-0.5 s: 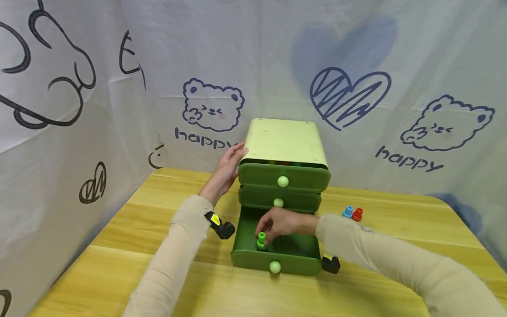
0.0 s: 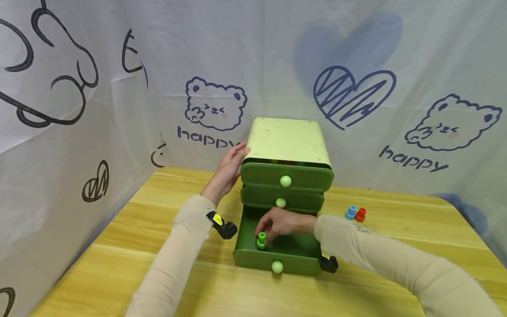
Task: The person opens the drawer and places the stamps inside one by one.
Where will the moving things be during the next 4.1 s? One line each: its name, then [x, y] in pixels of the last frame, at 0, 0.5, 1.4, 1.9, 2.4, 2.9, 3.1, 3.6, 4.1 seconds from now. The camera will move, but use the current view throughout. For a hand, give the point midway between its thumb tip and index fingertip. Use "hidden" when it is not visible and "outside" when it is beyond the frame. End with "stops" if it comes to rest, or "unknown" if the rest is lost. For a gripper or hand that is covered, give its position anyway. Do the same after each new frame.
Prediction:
right hand: [259, 237] [262, 236] [298, 228] [323, 215] [345, 196] [356, 200] [355, 204] [354, 209] [356, 210]

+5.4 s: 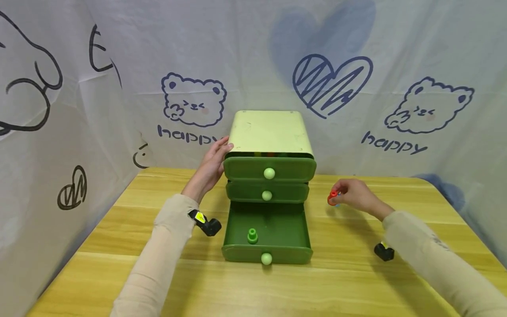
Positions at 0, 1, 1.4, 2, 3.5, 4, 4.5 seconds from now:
red stamp: [333, 198] [312, 214] [305, 222] [291, 227] [274, 232] stops
right hand: [326, 197] [306, 211] [299, 217] [287, 222] [271, 228] [273, 226] [281, 216]

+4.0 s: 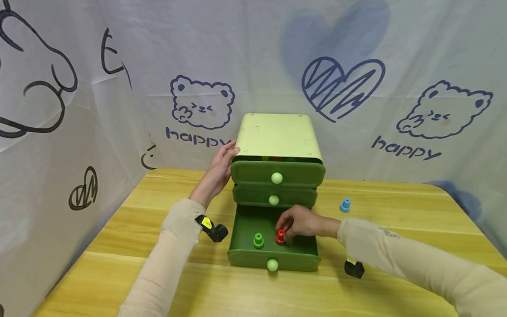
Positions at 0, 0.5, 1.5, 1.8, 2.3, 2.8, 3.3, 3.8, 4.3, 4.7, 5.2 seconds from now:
blue stamp: [345, 205] [345, 205] [345, 205] [345, 205] [346, 206] [345, 207] [345, 206] [339, 211] [330, 218] [326, 220] [318, 224]
right hand: [279, 230] [288, 221] [336, 192] [343, 195] [338, 199] [337, 202] [336, 202] [331, 206] [324, 212] [319, 216] [311, 218]

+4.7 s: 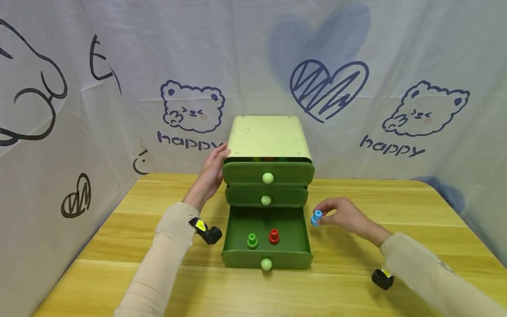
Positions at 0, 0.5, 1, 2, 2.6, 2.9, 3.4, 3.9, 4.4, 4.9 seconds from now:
blue stamp: [316, 217] [309, 222] [303, 225] [288, 233] [279, 235] [278, 235] [279, 236] [280, 236] [277, 233] [277, 233]
right hand: [310, 215] [303, 217] [298, 218] [285, 229] [277, 231] [276, 232] [278, 232] [277, 229] [278, 231] [264, 272]

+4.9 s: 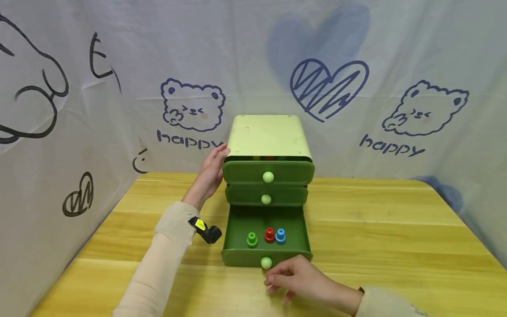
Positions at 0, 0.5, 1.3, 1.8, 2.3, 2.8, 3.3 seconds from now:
green drawer with round knob: [266, 243] [266, 243] [265, 237] [267, 230] [267, 221] [267, 214] [266, 209]
right hand: [264, 271] [262, 265] [257, 252] [261, 241] [262, 229] [262, 220] [263, 217]

